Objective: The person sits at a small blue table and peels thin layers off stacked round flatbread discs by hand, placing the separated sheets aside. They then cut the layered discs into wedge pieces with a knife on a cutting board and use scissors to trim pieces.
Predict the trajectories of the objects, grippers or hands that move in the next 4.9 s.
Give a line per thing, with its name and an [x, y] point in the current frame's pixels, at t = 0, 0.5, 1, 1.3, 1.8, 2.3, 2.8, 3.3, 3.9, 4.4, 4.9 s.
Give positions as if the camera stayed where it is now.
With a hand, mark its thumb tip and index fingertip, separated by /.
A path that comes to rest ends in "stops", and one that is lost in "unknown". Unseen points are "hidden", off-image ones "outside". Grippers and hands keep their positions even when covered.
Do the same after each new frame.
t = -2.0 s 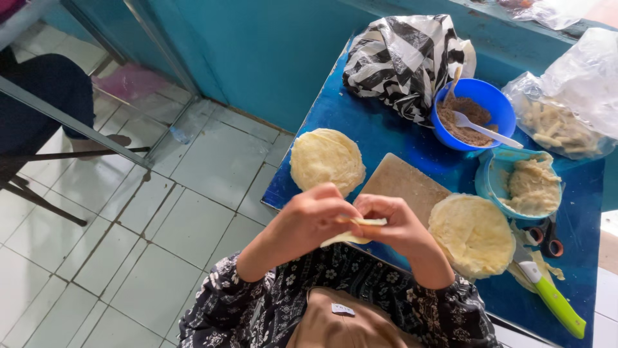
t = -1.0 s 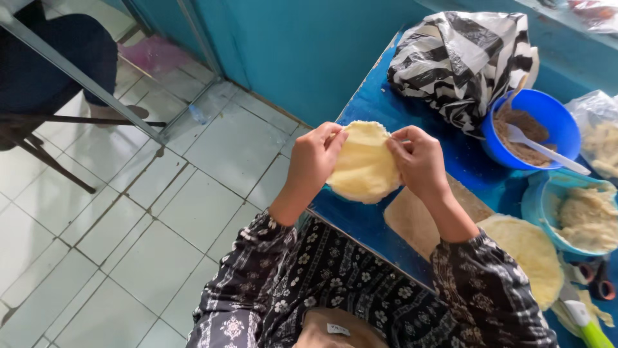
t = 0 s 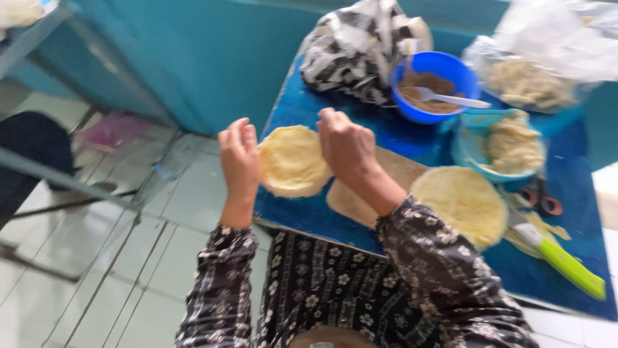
thin layered flatbread stack: [462, 205] [462, 205] [438, 204] [424, 207] [420, 201] [492, 191] outside [391, 204] [449, 207] [465, 205] [465, 205]
thin round flatbread sheet: hidden hidden hidden hidden hidden hidden hidden hidden [351, 226] [352, 240] [365, 249]
left hand: [250, 109]/[245, 102] [307, 156]/[300, 144] [414, 188]/[412, 187] [414, 199]/[413, 180] [410, 204]/[409, 195] [412, 225]/[410, 197] [418, 220]/[397, 177] [359, 197]/[394, 181] [323, 215]/[349, 202] [315, 227]/[363, 219] [352, 257]/[353, 214]
right hand: [315, 118]/[321, 113] [429, 233]/[439, 221] [460, 198]/[455, 194] [437, 195]/[433, 189] [415, 223]/[423, 216] [549, 193]/[544, 171] outside [389, 229]/[386, 215] [504, 222]/[490, 197] [381, 268]/[388, 257] [378, 264]/[377, 252]

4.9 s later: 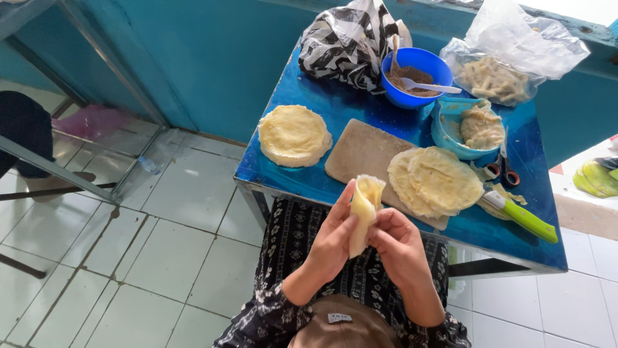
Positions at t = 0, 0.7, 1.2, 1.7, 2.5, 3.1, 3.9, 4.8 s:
thin round flatbread sheet: [364, 213] [353, 236] [341, 252] [327, 241] [286, 225] [295, 145] [298, 134] [293, 127]
thin round flatbread sheet: hidden hidden hidden hidden [370, 253] [418, 157] [418, 157] [410, 158]
left hand: [354, 217]/[353, 182] [344, 237]/[343, 209] [332, 245]/[337, 245] [313, 230]/[319, 232] [227, 206]/[243, 197] [285, 142]/[287, 134] [275, 109]/[275, 106] [348, 166]/[353, 166]
right hand: [375, 226]/[374, 217] [363, 246]/[365, 232] [348, 246]/[350, 233] [342, 233]/[336, 225] [403, 244]/[390, 224] [345, 161]/[343, 120] [308, 119]/[311, 121] [390, 164]/[394, 163]

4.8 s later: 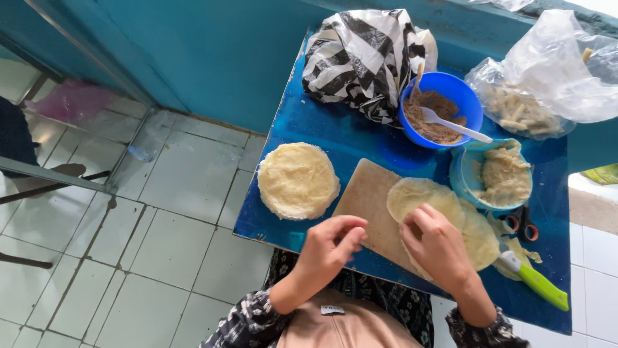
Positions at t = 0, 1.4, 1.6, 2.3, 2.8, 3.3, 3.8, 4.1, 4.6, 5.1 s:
thin layered flatbread stack: [478, 239] [478, 239] [478, 239] [452, 233] [449, 233] [432, 237] [372, 255] stops
thin round flatbread sheet: [423, 205] [302, 176] [303, 177] [296, 176] [296, 176] [296, 176] [296, 176] [296, 176] hidden hidden
thin round flatbread sheet: hidden hidden hidden hidden hidden [369, 218] [400, 175] [318, 205] [302, 178] [296, 180]
left hand: [359, 233]/[363, 226] [274, 163]/[269, 158] [274, 162]/[269, 157] [373, 232]/[371, 229] [420, 233]/[425, 237] [346, 216]/[356, 207] [346, 177]/[371, 165] [297, 196]/[316, 176] [272, 163]/[270, 158] [256, 181]/[249, 167]
right hand: [403, 225]/[408, 224] [317, 154]/[320, 153] [318, 154]/[322, 151] [426, 248]/[439, 241] [424, 242]/[421, 241] [459, 221]/[450, 214] [399, 214]/[403, 201] [345, 184]/[341, 168] [317, 153]/[321, 153] [367, 179]/[375, 173]

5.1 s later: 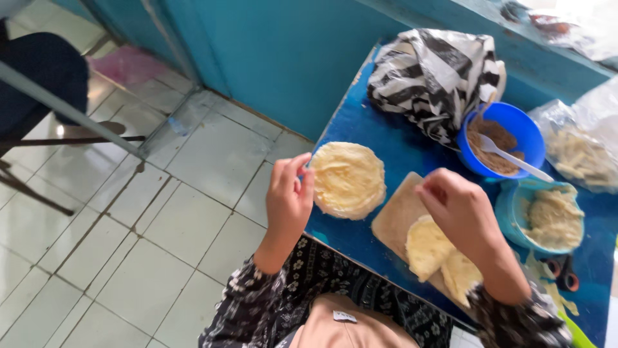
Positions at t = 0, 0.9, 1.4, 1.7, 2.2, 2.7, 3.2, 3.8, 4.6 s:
thin layered flatbread stack: [439, 253] [458, 256] [471, 256] [460, 255] [444, 267] [447, 250] [518, 262] [490, 261] [490, 261]
thin round flatbread sheet: hidden hidden hidden hidden hidden hidden [364, 212] [411, 285] [378, 225]
left hand: [312, 172]/[308, 158] [423, 262]/[420, 252] [435, 276]/[435, 263] [435, 276]/[434, 266] [421, 270]/[422, 269] [396, 246]/[400, 241] [339, 207]/[342, 202] [411, 271]/[416, 262] [367, 204]/[364, 201]
right hand: [419, 194]/[427, 189] [430, 262]/[426, 256] [443, 268]/[440, 261] [440, 266]/[436, 263] [441, 274]/[442, 268] [464, 265]/[463, 260] [552, 284]/[554, 253] [427, 275]/[420, 265] [396, 208]/[395, 205]

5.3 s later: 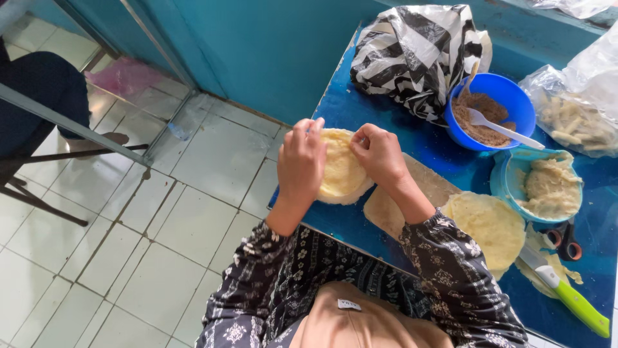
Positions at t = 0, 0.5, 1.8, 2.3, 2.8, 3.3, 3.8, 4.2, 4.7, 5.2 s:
thick stack of round flatbread sheets: [342, 174] [342, 174] [342, 174] [342, 174] [342, 174] [342, 174] [341, 166] [347, 178] [351, 176] [411, 211]
thin layered flatbread stack: [484, 230] [484, 230] [484, 230] [481, 235] [477, 219] [431, 103] [381, 125] [395, 136] [395, 136] [385, 129]
thin round flatbread sheet: [340, 166] [335, 165] [337, 166] [338, 164] [338, 164] [338, 164] [340, 159] [344, 170] [348, 167] [408, 199]
left hand: [326, 144]/[320, 121] [328, 196]/[323, 190] [317, 201]/[331, 188] [328, 196]/[331, 182] [374, 218]/[376, 209] [312, 159]/[296, 144] [334, 141]/[307, 130] [354, 150]/[329, 150] [367, 143]/[343, 127] [440, 182]/[429, 155]
right hand: [352, 142]/[355, 139] [353, 142]/[356, 143] [350, 140]/[353, 140] [439, 238]/[452, 227] [467, 257]/[468, 231] [446, 111]/[444, 90] [380, 154]/[361, 130] [364, 161]/[348, 147] [364, 149]/[356, 129] [478, 183]/[409, 172]

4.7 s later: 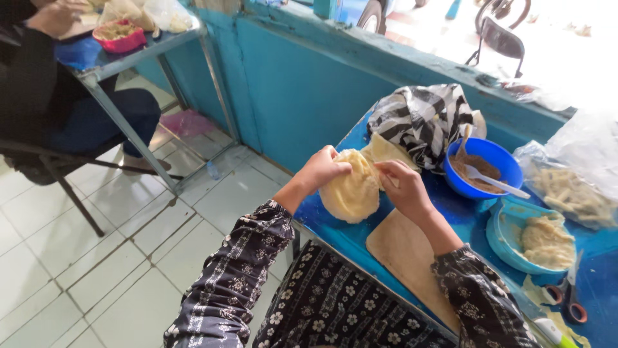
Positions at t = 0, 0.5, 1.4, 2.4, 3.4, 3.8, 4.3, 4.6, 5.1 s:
thick stack of round flatbread sheets: [350, 187] [395, 206] [334, 198] [337, 191] stops
thin round flatbread sheet: [350, 184] [394, 208] [333, 193] [341, 180] stops
thin round flatbread sheet: hidden hidden hidden [432, 264] [476, 278] [476, 278] [476, 278] hidden hidden
thin round flatbread sheet: hidden hidden hidden [412, 254] [417, 249] [412, 256] [412, 259] [390, 239] [360, 187]
thin round flatbread sheet: hidden hidden hidden hidden hidden hidden [428, 281] [465, 281] [452, 257]
left hand: [367, 163]/[350, 153] [419, 181]/[415, 170] [331, 177]/[321, 160] [389, 238]/[406, 241] [421, 269]/[428, 259] [425, 271]/[425, 268] [406, 254]/[406, 256] [354, 214]/[360, 213] [367, 188]/[364, 178]
right hand: [362, 159]/[358, 144] [452, 190]/[397, 181] [378, 158]/[381, 153] [463, 275]/[456, 268] [438, 276]/[435, 273] [433, 280]/[432, 278] [465, 291]/[463, 288] [512, 295]/[502, 280] [439, 240]/[451, 222]

